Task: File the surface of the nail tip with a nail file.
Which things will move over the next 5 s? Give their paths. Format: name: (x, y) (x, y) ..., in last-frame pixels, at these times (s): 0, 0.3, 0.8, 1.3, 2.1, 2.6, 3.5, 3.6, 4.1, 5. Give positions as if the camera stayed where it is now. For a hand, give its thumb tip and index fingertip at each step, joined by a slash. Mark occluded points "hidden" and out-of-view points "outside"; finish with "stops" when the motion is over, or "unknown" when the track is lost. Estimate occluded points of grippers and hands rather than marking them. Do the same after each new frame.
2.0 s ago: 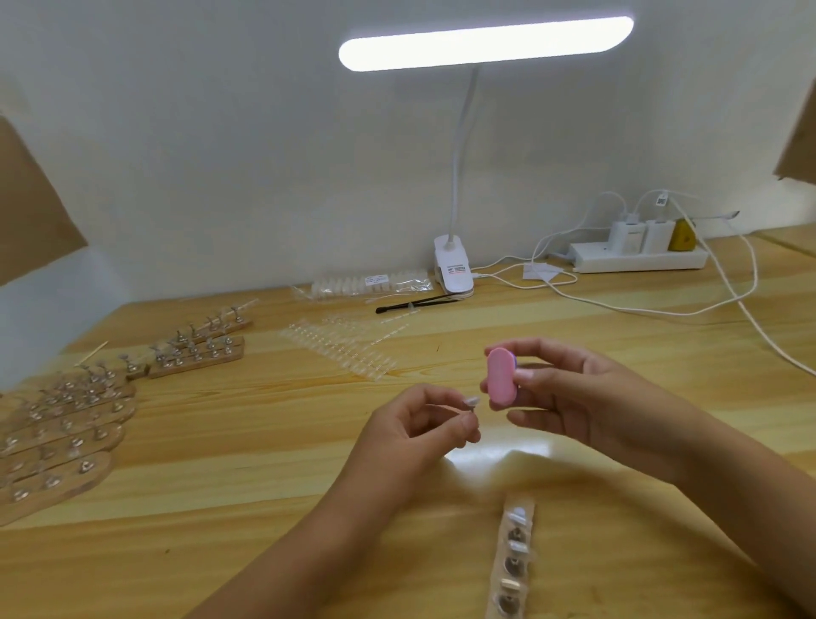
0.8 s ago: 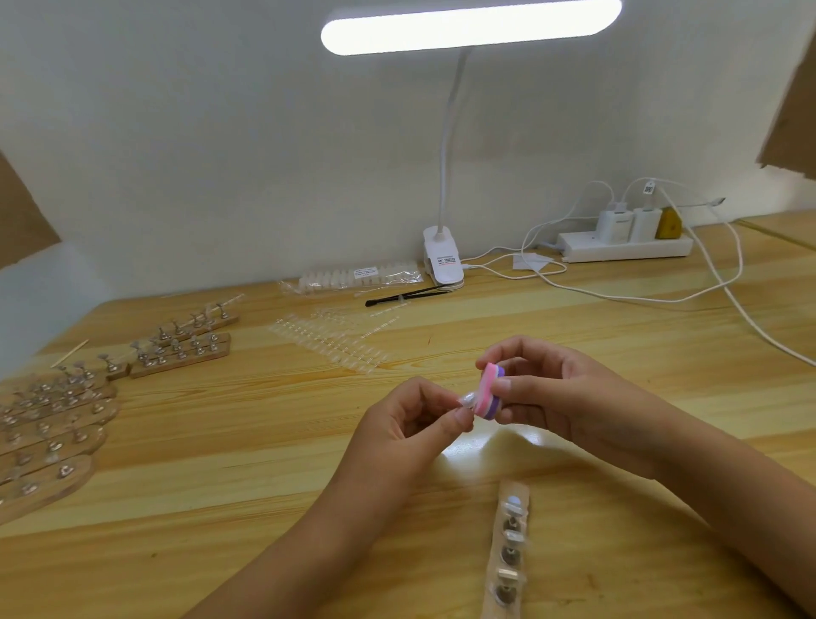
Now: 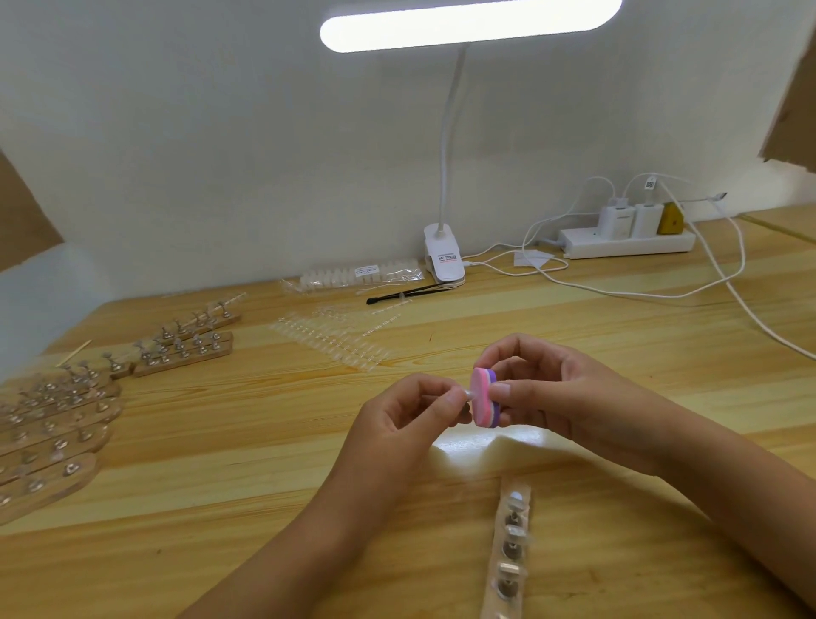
pink and purple nail buffer: (485, 397) (481, 399) (475, 392) (471, 414) (476, 394) (478, 397) (483, 404) (485, 406) (474, 401) (461, 404)
clear nail tip on metal stand: (465, 396) (455, 384) (451, 384) (453, 386) (450, 382) (454, 383) (457, 388) (455, 384) (451, 382) (449, 387)
left hand: (461, 391)/(474, 394) (456, 397)/(468, 372) (458, 389)/(461, 370) (454, 389)/(461, 379) (453, 392)/(467, 372) (457, 395)/(465, 368) (461, 398)/(466, 370) (457, 394)/(465, 370) (461, 388)/(462, 373) (456, 388)/(455, 379)
right hand: (489, 393)/(471, 376) (486, 398)/(467, 369) (484, 398)/(468, 368) (476, 415)/(466, 384) (484, 389)/(457, 367) (487, 391)/(460, 372) (490, 393)/(463, 377) (489, 397)/(463, 382) (484, 402)/(471, 382) (470, 404)/(472, 384)

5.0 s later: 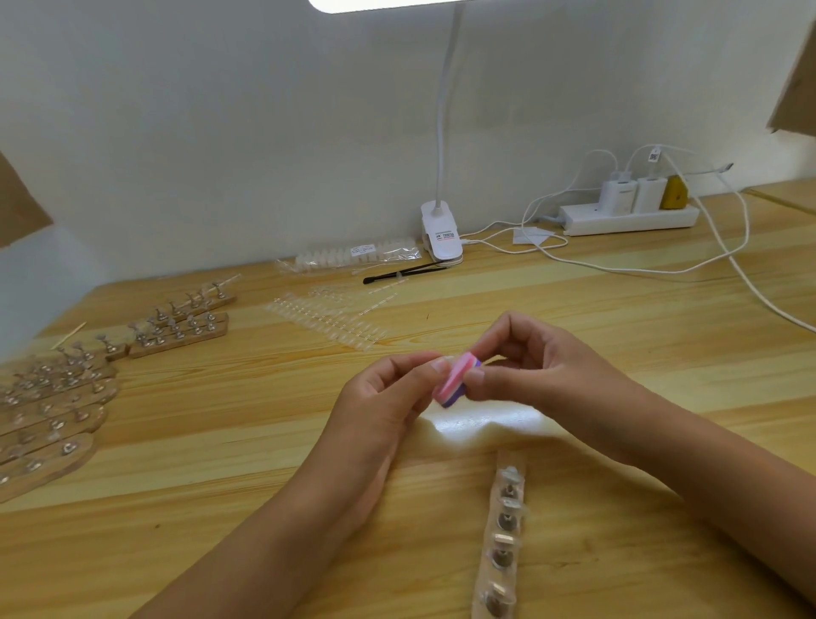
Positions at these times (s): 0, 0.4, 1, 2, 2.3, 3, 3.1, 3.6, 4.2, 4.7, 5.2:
pink and purple nail buffer: (456, 379) (456, 374) (450, 390) (457, 381) (478, 373) (483, 375) (482, 376) (479, 374) (470, 376) (474, 371) (475, 365)
left hand: (451, 363)/(451, 355) (440, 360)/(445, 355) (439, 359)/(449, 358) (447, 363)/(453, 359) (456, 369)/(463, 356) (462, 374)/(465, 353) (460, 375)/(466, 353) (454, 374)/(459, 347) (468, 389)/(477, 366) (455, 376)/(461, 352) (455, 373)/(463, 352)
right hand: (466, 379)/(468, 360) (463, 377)/(467, 360) (459, 385)/(458, 368) (466, 371)/(458, 358) (480, 360)/(457, 347) (484, 362)/(457, 354) (483, 362)/(457, 354) (483, 362)/(455, 352) (478, 375)/(448, 355) (482, 369)/(454, 346) (483, 362)/(470, 343)

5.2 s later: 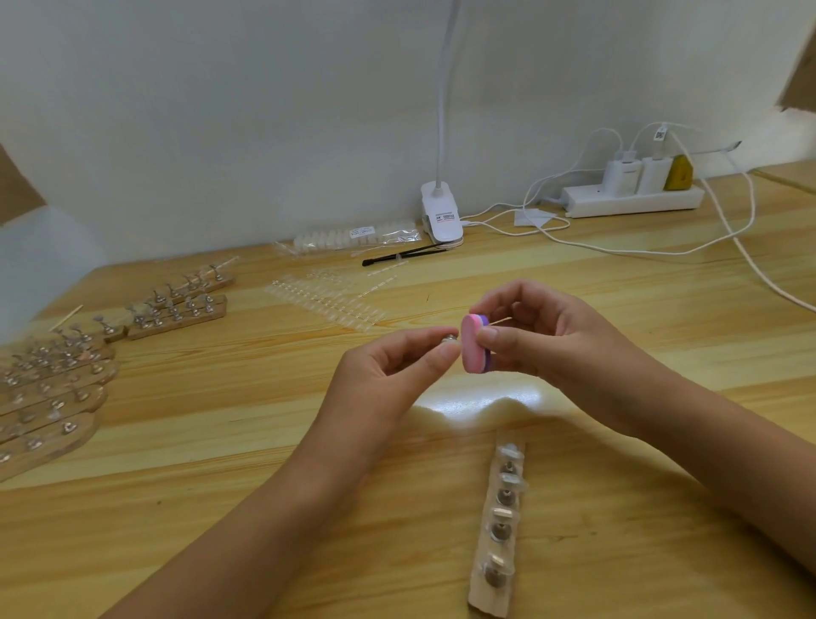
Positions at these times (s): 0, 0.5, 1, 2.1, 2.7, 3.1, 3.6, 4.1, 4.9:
pink and purple nail buffer: (476, 343) (475, 344) (469, 342) (477, 341) (476, 345) (479, 334) (475, 332) (524, 268) (513, 285)
clear nail tip on metal stand: (450, 340) (449, 337) (447, 335) (456, 342) (450, 335) (449, 334) (447, 332) (475, 371) (514, 437)
left hand: (455, 352)/(463, 331) (454, 344)/(462, 329) (450, 340)/(458, 324) (462, 351)/(472, 332) (452, 346)/(455, 330) (451, 345)/(454, 328) (448, 341)/(449, 324) (484, 379)/(486, 363) (522, 425)/(528, 421)
right hand: (483, 340)/(470, 321) (479, 338)/(477, 329) (480, 336)/(478, 325) (483, 335)/(450, 317) (479, 347)/(470, 321) (484, 337)/(478, 312) (478, 337)/(475, 311) (537, 265)/(533, 247) (519, 274)/(510, 265)

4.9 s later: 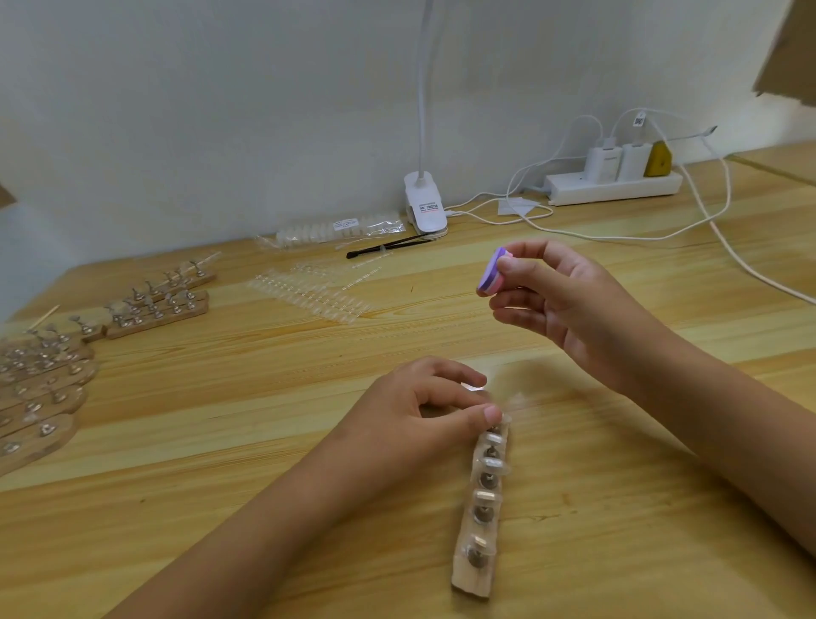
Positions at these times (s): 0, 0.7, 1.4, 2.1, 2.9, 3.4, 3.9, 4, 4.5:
pink and purple nail buffer: (493, 272) (491, 279) (486, 285) (459, 323) (453, 324) (524, 272) (487, 302) (485, 298) (473, 351)
clear nail tip on metal stand: (492, 447) (492, 446) (399, 318) (435, 336) (440, 365) (456, 380) (459, 363) (453, 338) (408, 306)
left hand: (504, 410)/(510, 406) (500, 461)/(497, 431) (425, 323)/(420, 321) (444, 350)/(449, 342) (428, 337)/(447, 325) (437, 369)/(448, 343) (471, 358)/(471, 345) (443, 325)/(459, 313) (406, 301)/(412, 299)
right hand: (499, 261)/(490, 252) (494, 270)/(488, 263) (495, 276)/(481, 268) (466, 316)/(448, 297) (464, 322)/(442, 296) (517, 262)/(506, 251) (479, 295)/(462, 280) (477, 292)/(452, 282) (471, 343)/(418, 308)

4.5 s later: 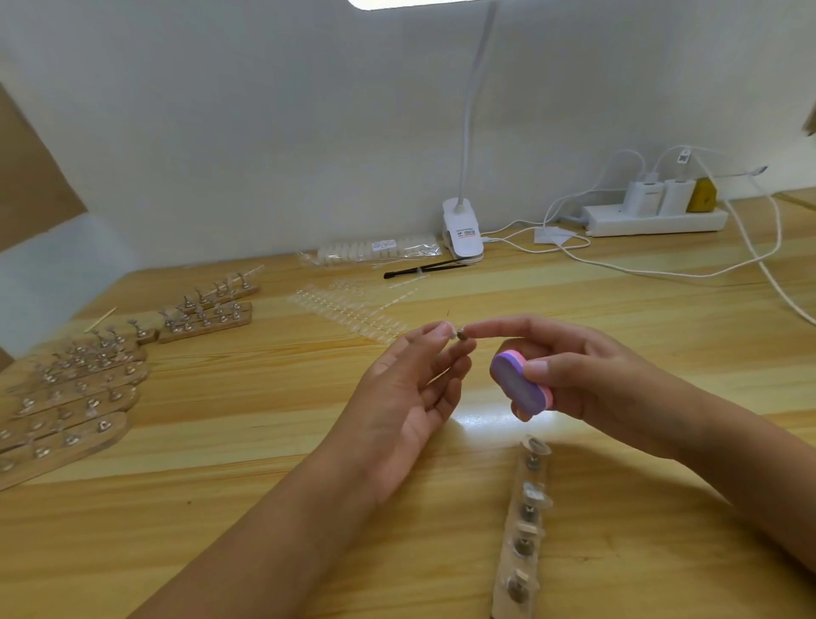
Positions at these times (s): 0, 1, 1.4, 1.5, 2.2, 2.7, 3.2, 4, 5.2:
pink and purple nail buffer: (520, 382) (525, 383) (528, 406) (531, 414) (502, 362) (491, 366) (489, 362) (477, 371) (505, 365)
clear nail tip on metal stand: (456, 333) (490, 357) (483, 355) (482, 355) (472, 352) (476, 354) (473, 353) (473, 349) (502, 382)
left hand: (453, 328)/(457, 325) (491, 354)/(501, 361) (504, 372)/(506, 390) (507, 384)/(506, 389) (478, 347)/(487, 359) (482, 354)/(489, 370) (480, 348)/(486, 367) (482, 345)/(490, 360) (531, 388)/(507, 387)
right hand: (518, 373)/(467, 335) (523, 376)/(472, 351) (522, 389)/(468, 380) (523, 398)/(469, 390) (507, 367)/(491, 346) (502, 367)/(495, 336) (499, 365)/(495, 342) (494, 374)/(493, 346) (512, 353)/(476, 337)

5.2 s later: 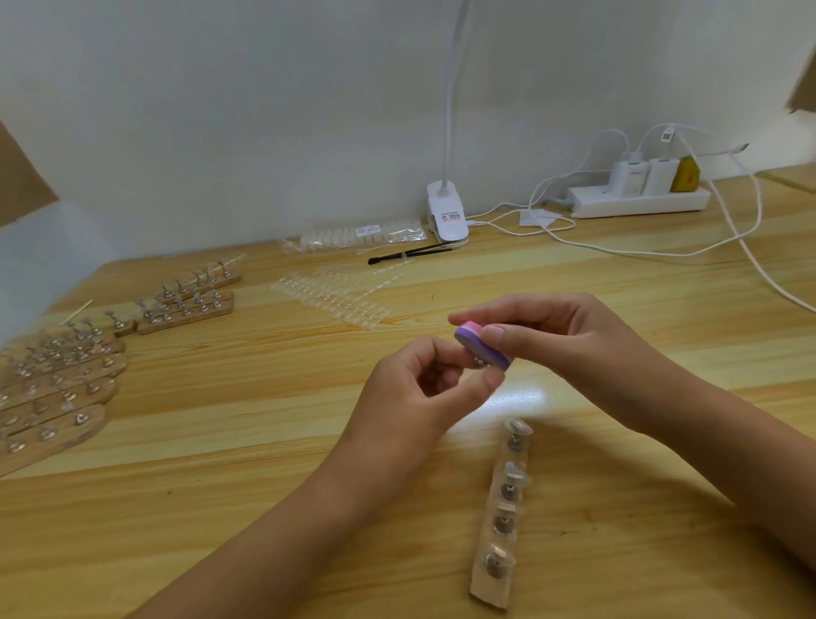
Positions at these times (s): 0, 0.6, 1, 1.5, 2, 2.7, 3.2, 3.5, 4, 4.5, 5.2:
pink and purple nail buffer: (483, 346) (480, 350) (482, 344) (476, 350) (484, 351) (488, 328) (484, 337) (481, 341) (487, 336) (483, 343) (490, 351)
clear nail tip on metal stand: (481, 362) (467, 360) (463, 346) hidden hidden (469, 343) (464, 341) (462, 341) (454, 341) (463, 343) (460, 342)
left hand: (509, 367)/(487, 367) (484, 361)/(470, 362) (476, 353)/(475, 357) (497, 364)/(484, 382) (509, 374)/(490, 390) (479, 345)/(477, 366) (471, 343)/(466, 373) (469, 343)/(466, 368) (463, 334)/(471, 355) (471, 344)/(464, 372) (476, 343)/(473, 367)
right hand: (490, 333)/(455, 318) (487, 337)/(452, 326) (489, 331)/(455, 319) (483, 334)/(453, 324) (485, 335)/(459, 330) (495, 321)/(480, 310) (487, 327)/(474, 316) (486, 333)/(475, 319) (492, 327)/(475, 312) (487, 335)/(474, 326) (487, 332)/(461, 328)

